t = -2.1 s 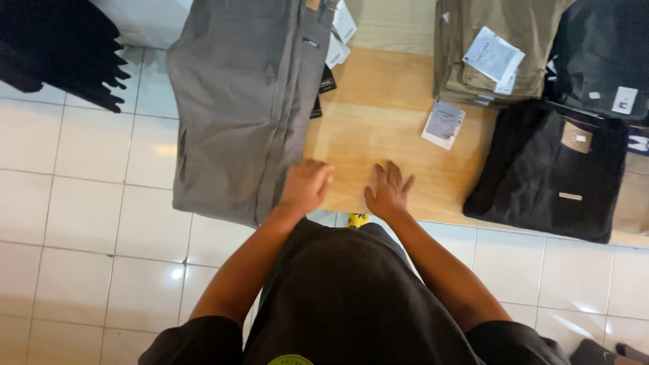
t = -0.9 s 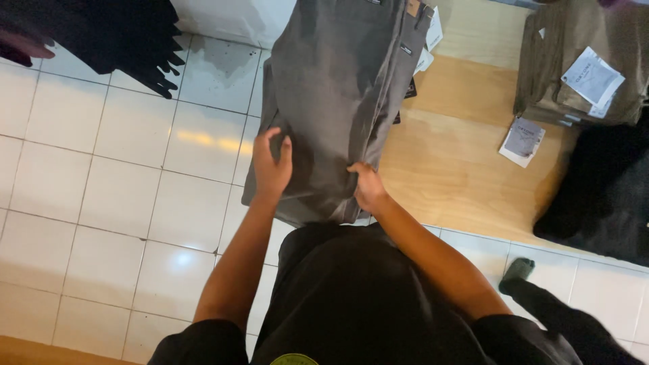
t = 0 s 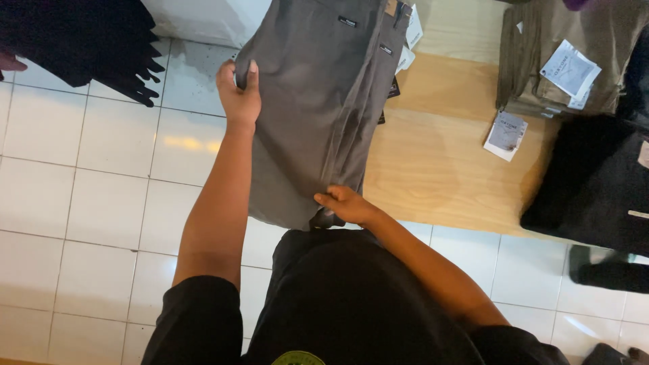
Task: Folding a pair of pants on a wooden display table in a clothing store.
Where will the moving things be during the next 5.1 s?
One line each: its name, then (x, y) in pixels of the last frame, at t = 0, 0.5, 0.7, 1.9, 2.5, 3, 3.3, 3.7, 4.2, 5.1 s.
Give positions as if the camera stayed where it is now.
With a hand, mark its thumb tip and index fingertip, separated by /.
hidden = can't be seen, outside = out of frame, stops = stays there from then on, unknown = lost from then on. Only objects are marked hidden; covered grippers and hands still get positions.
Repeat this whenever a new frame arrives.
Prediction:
gray pants with brown waist patch: (309, 114) (318, 115) (327, 128) (396, 188) (373, 186) (369, 189) (361, 190) (360, 189) (342, 149) (353, 145)
left hand: (254, 68)/(240, 65) (310, 100)/(288, 84) (330, 143)/(320, 104) (368, 176)/(359, 153) (301, 213)/(276, 201) (275, 201)/(264, 209) (275, 198)/(258, 200) (265, 219)/(251, 203) (251, 123)/(238, 104) (328, 185)/(326, 187)
right hand: (318, 197)/(334, 208) (362, 158)/(359, 159) (388, 149)/(382, 147) (490, 157)/(490, 155) (461, 145)/(469, 125) (310, 205)/(305, 182) (312, 198)/(314, 180) (315, 189)/(321, 176) (344, 144)/(349, 117) (455, 188)/(477, 185)

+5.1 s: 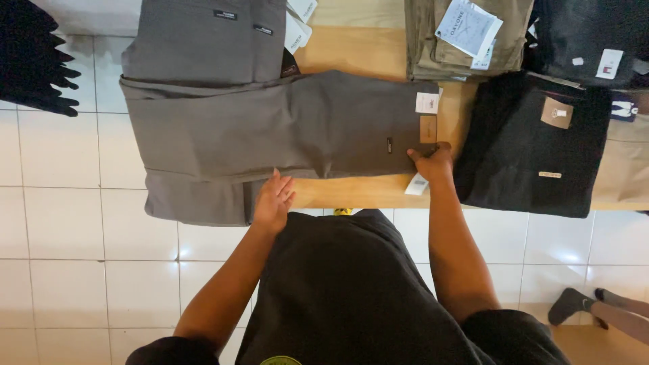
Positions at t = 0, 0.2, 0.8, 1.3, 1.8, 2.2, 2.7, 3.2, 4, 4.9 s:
gray pants with brown waist patch: (294, 127) (295, 127) (299, 123) (300, 128) (303, 142) (305, 153) (293, 157) (288, 148) (284, 148) (277, 144)
left hand: (276, 172)/(279, 173) (271, 159)/(272, 174) (271, 136)/(269, 144) (285, 148)/(282, 163) (293, 159)/(281, 173) (294, 184)/(281, 188) (224, 174)/(237, 167) (215, 165)/(229, 169) (198, 174)/(202, 162) (153, 168)/(170, 155)
right hand: (412, 153)/(435, 146) (416, 152)/(437, 146) (439, 127)/(438, 127) (418, 155)/(430, 154) (422, 167)/(436, 157) (419, 162)/(450, 139) (315, 124)/(310, 109) (316, 111)/(318, 102) (225, 119)/(222, 106) (181, 118)/(189, 106)

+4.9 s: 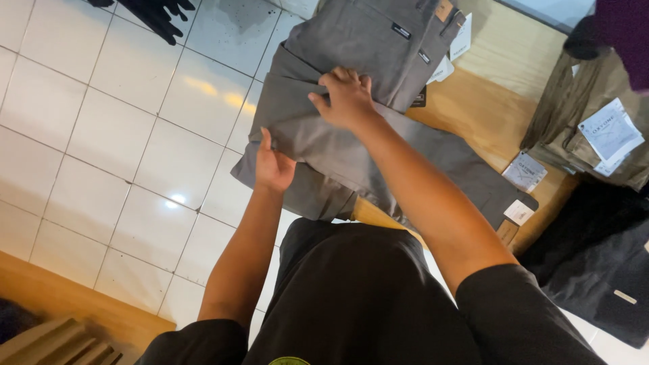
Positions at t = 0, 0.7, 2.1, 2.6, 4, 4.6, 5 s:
gray pants with brown waist patch: (385, 157) (372, 154) (389, 166) (379, 167) (394, 177) (392, 182) (391, 183)
left hand: (261, 128)/(279, 122) (250, 126)/(269, 121) (265, 142)/(278, 136) (284, 148)/(273, 154) (432, 152)/(421, 136) (449, 162)/(443, 146) (444, 157)/(437, 148)
right hand: (313, 96)/(322, 87) (291, 76)/(302, 70) (452, 236)/(466, 239) (468, 244)/(460, 250) (485, 259)/(488, 255) (475, 255)/(473, 257) (472, 260)/(481, 261)

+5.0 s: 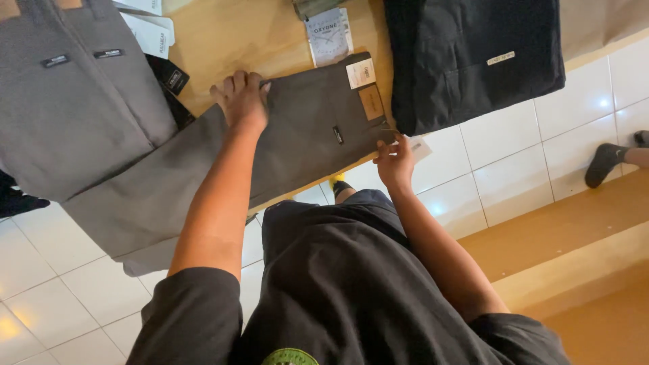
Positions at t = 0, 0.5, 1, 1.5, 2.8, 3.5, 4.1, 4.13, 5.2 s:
gray pants with brown waist patch: (248, 152) (236, 152) (232, 151) (231, 149) (250, 156) (243, 151) (239, 154) (239, 155) (230, 159)
left hand: (267, 86)/(255, 85) (319, 160)/(294, 127) (323, 162)/(296, 126) (294, 151)/(279, 127) (282, 82)/(272, 81) (306, 134)/(277, 99) (293, 150)/(271, 123) (292, 150)/(270, 124) (173, 158)/(158, 150)
right hand: (383, 143)/(395, 135) (399, 159)/(434, 128) (382, 146)/(388, 129) (314, 156)/(307, 131) (285, 125)/(278, 92) (303, 123)/(309, 77) (311, 119)/(314, 79) (304, 130)/(305, 90) (237, 111)/(233, 98)

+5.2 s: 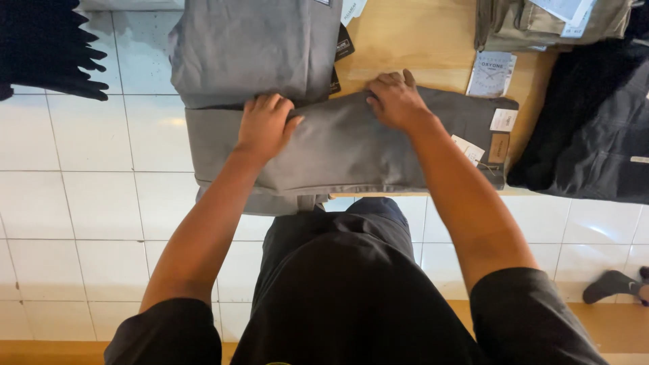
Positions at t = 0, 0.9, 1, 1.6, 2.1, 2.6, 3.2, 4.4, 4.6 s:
gray pants with brown waist patch: (345, 145) (348, 139) (350, 140) (356, 141) (361, 144) (366, 143) (364, 142) (363, 135) (360, 137)
left hand: (299, 123)/(289, 110) (289, 114)/(282, 110) (289, 116)/(280, 114) (380, 100)/(374, 84) (377, 92)/(366, 79) (394, 84)/(381, 87) (430, 84)/(413, 84) (317, 140)/(316, 114) (271, 156)/(255, 130)
right hand: (369, 104)/(371, 91) (384, 92)/(383, 91) (385, 91)/(385, 86) (400, 84)/(400, 84) (395, 81)/(401, 75) (433, 65)/(429, 77) (452, 88)/(464, 92) (413, 116)/(429, 91) (415, 113)/(433, 89)

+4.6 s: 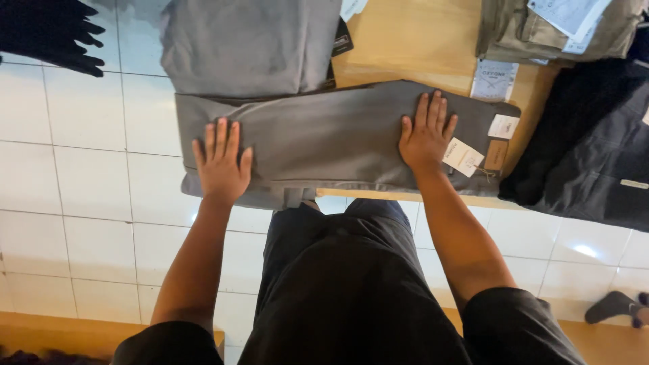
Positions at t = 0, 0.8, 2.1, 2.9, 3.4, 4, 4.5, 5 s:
gray pants with brown waist patch: (345, 139) (345, 140) (322, 140) (293, 144) (353, 139) (380, 133) stops
left hand: (251, 152)/(236, 124) (217, 151)/(194, 145) (134, 151)/(150, 140) (14, 167)/(26, 123) (354, 227)/(373, 186) (278, 108)/(269, 116) (268, 117)/(277, 94) (270, 98)/(264, 99)
right hand: (404, 119)/(424, 96) (279, 130)/(279, 102) (246, 137)/(245, 107) (249, 125)/(256, 95) (400, 144)/(399, 136) (425, 127)/(422, 143) (425, 138)/(425, 148) (424, 142)/(420, 146)

